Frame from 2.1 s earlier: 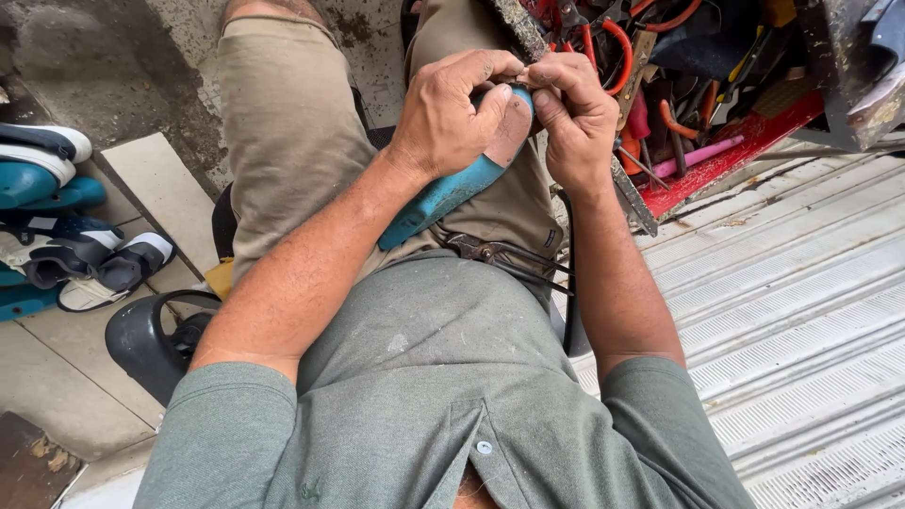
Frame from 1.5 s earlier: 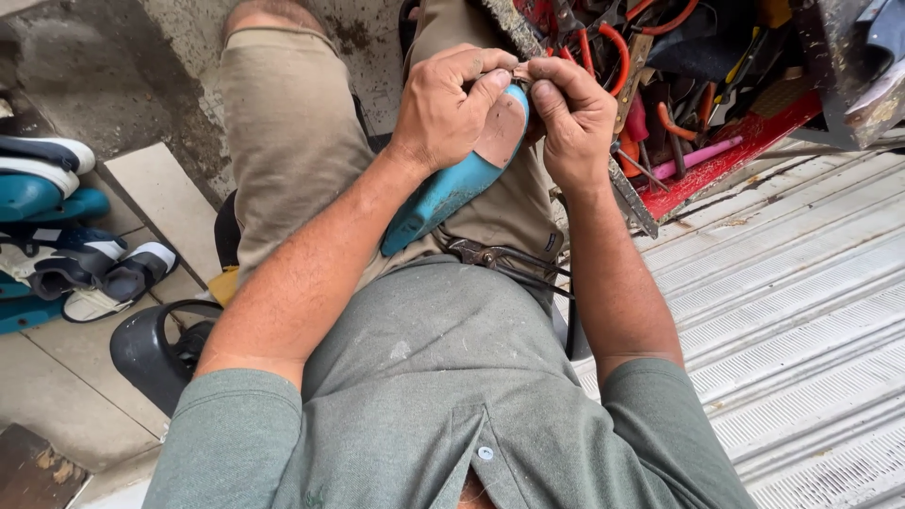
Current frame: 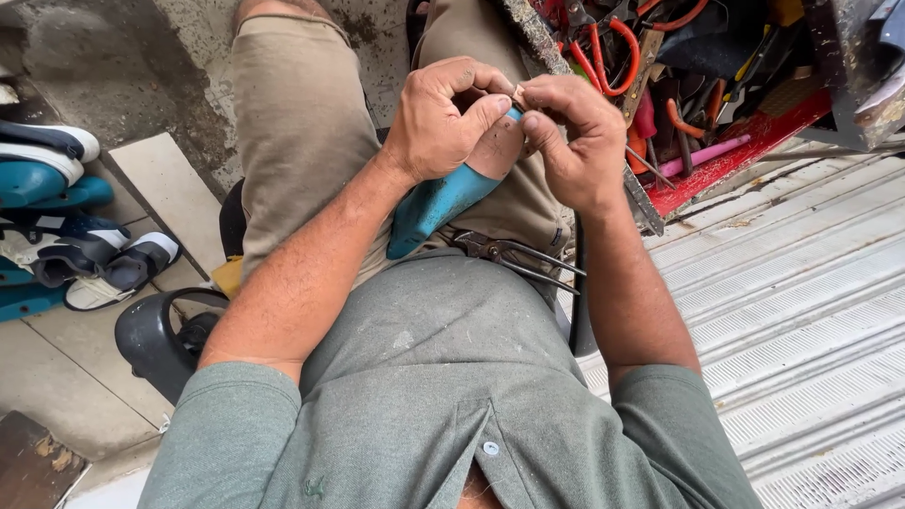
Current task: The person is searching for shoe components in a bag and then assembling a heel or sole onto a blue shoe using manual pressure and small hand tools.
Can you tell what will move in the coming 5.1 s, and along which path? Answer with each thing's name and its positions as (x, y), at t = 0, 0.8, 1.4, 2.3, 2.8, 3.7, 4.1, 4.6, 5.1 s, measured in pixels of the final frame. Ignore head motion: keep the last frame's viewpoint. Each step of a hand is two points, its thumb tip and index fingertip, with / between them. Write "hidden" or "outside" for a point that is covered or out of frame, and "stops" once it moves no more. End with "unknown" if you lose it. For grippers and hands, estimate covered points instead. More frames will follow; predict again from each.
blue shoe last with tan sole piece: (460, 181) (462, 183) (464, 182) (459, 178) (459, 177) (452, 164) (450, 167) (442, 168) (443, 171)
tan leather strip: (518, 98) (520, 105) (529, 106) (520, 100) (523, 106) (520, 95) (497, 76) (477, 78) (478, 87)
left hand: (505, 99)/(507, 96) (502, 107)/(511, 93) (518, 132)/(522, 95) (508, 122)/(508, 88) (506, 98)/(504, 92) (487, 90)/(482, 81) (475, 84)/(469, 77) (471, 97)/(476, 66) (472, 113)/(478, 78)
right hand: (523, 117)/(522, 96) (530, 121)/(524, 94) (517, 145)/(536, 99) (509, 137)/(520, 90) (507, 133)/(515, 91) unknown

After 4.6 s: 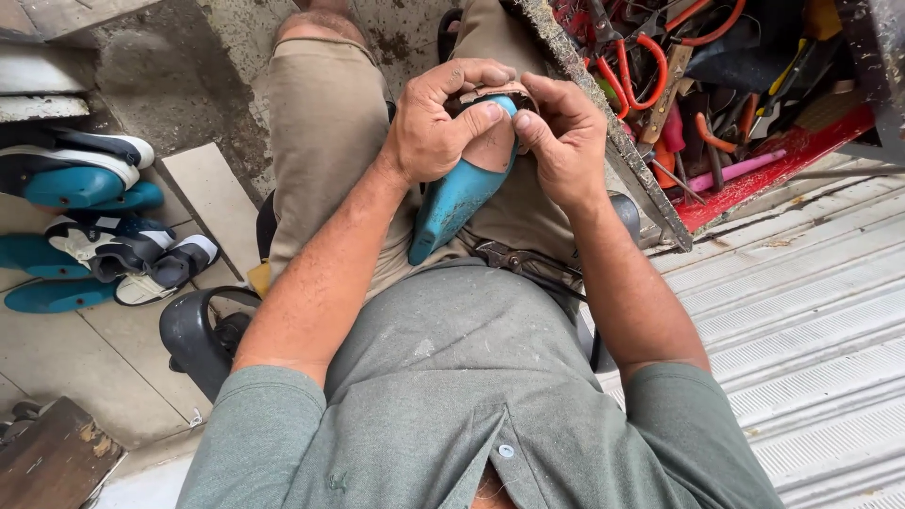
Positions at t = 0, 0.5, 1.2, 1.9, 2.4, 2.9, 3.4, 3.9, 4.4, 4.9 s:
blue shoe last with tan sole piece: (468, 175) (468, 178) (460, 191) (458, 197) (462, 198) (465, 187) (465, 186) (464, 187) (458, 189) (457, 199)
tan leather strip: (505, 89) (506, 98) (495, 117) (493, 125) (503, 118) (491, 100) (489, 102) (492, 109) (490, 112) (481, 127)
left hand: (498, 108)/(504, 78) (498, 123)/(505, 89) (493, 140)/(500, 109) (491, 143)/(491, 122) (492, 142)/(493, 112) (495, 133)/(480, 67) (496, 132)/(495, 85) (494, 137)/(494, 96) (491, 137)/(489, 104) (488, 151)/(483, 122)
right hand: (518, 115)/(526, 82) (509, 147)/(529, 102) (498, 161)/(517, 131) (489, 161)/(507, 142) (499, 149)/(513, 116) (523, 106)/(520, 92) (514, 109)/(514, 92) (502, 139)/(501, 99) (493, 151)/(502, 106) (488, 163)/(495, 128)

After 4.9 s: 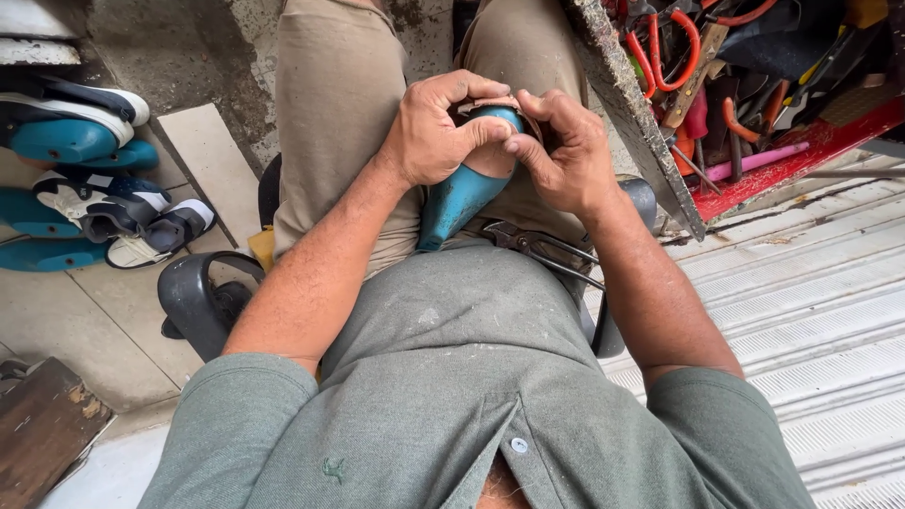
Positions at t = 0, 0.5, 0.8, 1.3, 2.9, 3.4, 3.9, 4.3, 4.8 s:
tan leather strip: (503, 102) (497, 100) (523, 117) (504, 93) (539, 94) (534, 83) (509, 72) (499, 86) (489, 90)
left hand: (509, 128)/(506, 97) (501, 124)/(497, 95) (516, 135)/(512, 104) (528, 110)/(516, 80) (509, 85)/(506, 71) (505, 90)/(504, 76) (500, 107)/(503, 52) (502, 136)/(504, 75) (497, 123)/(513, 78)
right hand: (509, 140)/(518, 105) (503, 139)/(510, 102) (519, 136)/(523, 115) (531, 63)/(528, 75) unknown

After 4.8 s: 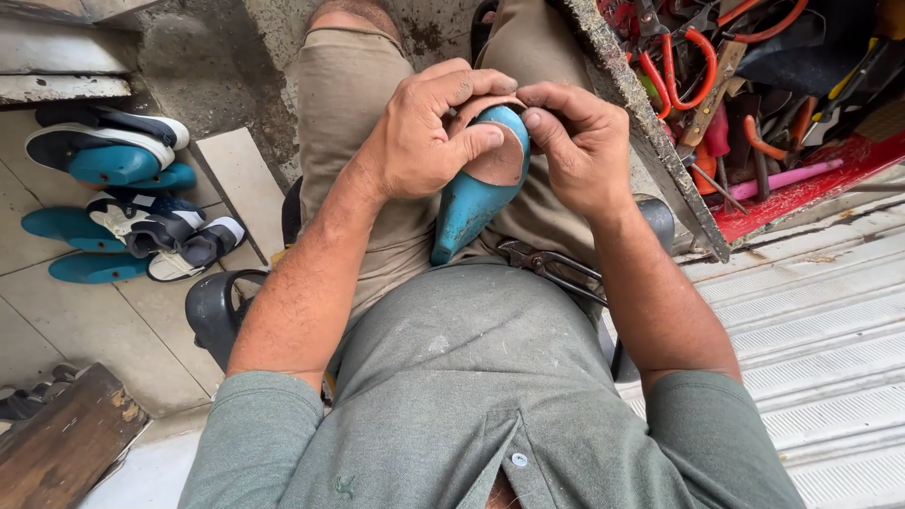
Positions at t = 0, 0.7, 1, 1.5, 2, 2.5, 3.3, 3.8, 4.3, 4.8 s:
blue shoe last with tan sole piece: (482, 182) (478, 187) (478, 189) (465, 197) (465, 198) (470, 196) (481, 196) (498, 191) (481, 183) (482, 188)
tan leather strip: (491, 102) (486, 110) (487, 113) (466, 130) (467, 137) (480, 125) (490, 136) (527, 127) (500, 110) (486, 114)
left hand: (497, 133)/(512, 90) (492, 147)/(498, 91) (491, 154)/(500, 94) (478, 164)/(481, 116) (489, 161)/(477, 123) (490, 156)/(488, 109) (505, 158)/(511, 111) (514, 149)/(520, 119) (500, 137)/(504, 101) (496, 144)/(501, 96)
right hand: (525, 112)/(521, 97) (522, 123)/(521, 107) (526, 123)/(521, 108) (475, 186)/(496, 124) (476, 177)/(494, 123) (482, 185)/(513, 127) (517, 120)/(517, 125) outside (529, 135)/(532, 118) (518, 112)/(519, 112)

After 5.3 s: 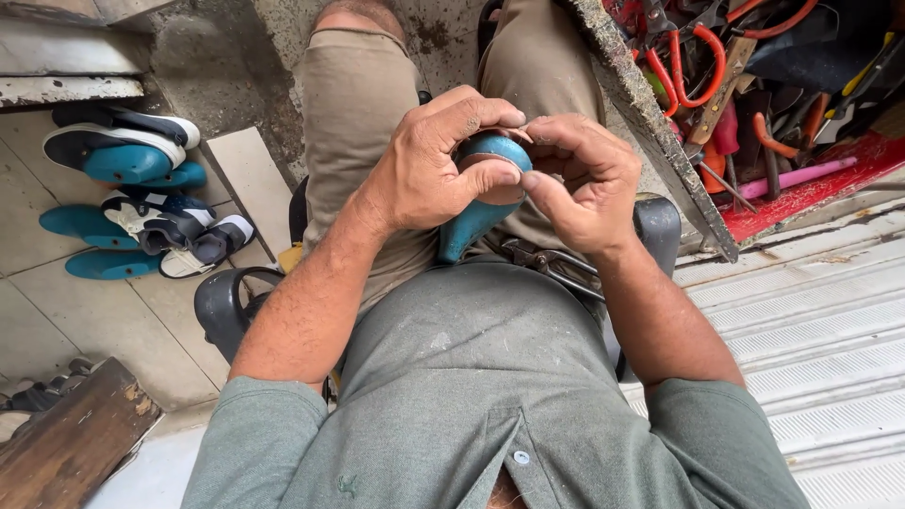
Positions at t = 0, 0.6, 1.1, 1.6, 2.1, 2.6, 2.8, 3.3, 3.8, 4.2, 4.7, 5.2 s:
blue shoe last with tan sole piece: (484, 194) (476, 203) (466, 209) (463, 207) (459, 206) (455, 203) (454, 202) (465, 202) (483, 195) (490, 201) (517, 185) (499, 170)
tan leather strip: (506, 131) (480, 140) (468, 152) (461, 153) (450, 148) (449, 143) (447, 142) (456, 142) (492, 129) (506, 129) (556, 126) (591, 131)
left hand: (518, 170)/(516, 121) (508, 178)/(503, 127) (496, 189)/(491, 140) (491, 188)/(481, 138) (485, 182)/(469, 133) (482, 174)/(464, 136) (480, 171)/(465, 133) (488, 167)/(482, 138) (504, 156)/(506, 125) (535, 163)/(529, 108) (517, 226)/(509, 145) (503, 207)/(540, 118)
right hand: (528, 170)/(529, 135) (501, 178)/(516, 141) (490, 184)/(502, 156) (488, 183)/(498, 146) (480, 179)/(486, 139) (479, 176)/(481, 141) (479, 172)/(484, 137) (488, 135)/(484, 135) unknown

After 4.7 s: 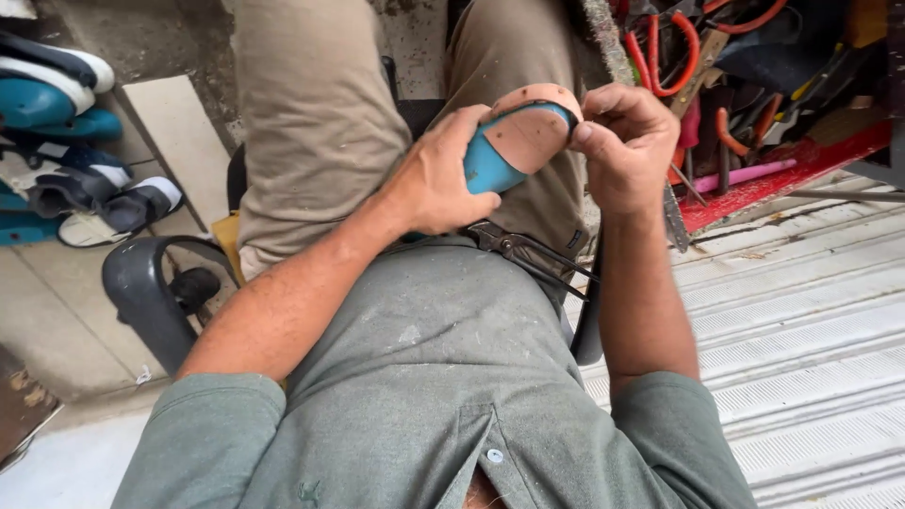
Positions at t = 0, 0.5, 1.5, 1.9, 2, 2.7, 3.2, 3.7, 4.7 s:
blue shoe last with tan sole piece: (495, 156) (479, 136) (488, 144) (489, 143) (494, 140) (503, 145) (491, 144) (481, 150) (462, 161)
tan leather strip: (543, 93) (580, 100) (585, 83) (584, 80) (581, 76) (593, 69) (576, 73) (554, 76) (522, 112)
left hand: (493, 199)/(489, 112) (481, 177)/(525, 84) (486, 180)/(500, 85) (489, 176)/(507, 90) (494, 173)/(510, 86) (575, 57)/(596, 51) (551, 62)/(572, 57) (528, 64)/(546, 60) (511, 76)/(502, 81)
right hand: (574, 130)/(591, 106) (569, 159)/(595, 90) (600, 122)/(595, 75) (596, 108)/(592, 79) (593, 106)/(592, 79) (598, 96)/(595, 67) (539, 104)/(577, 66) (524, 112)/(558, 72) (499, 134)/(517, 95)

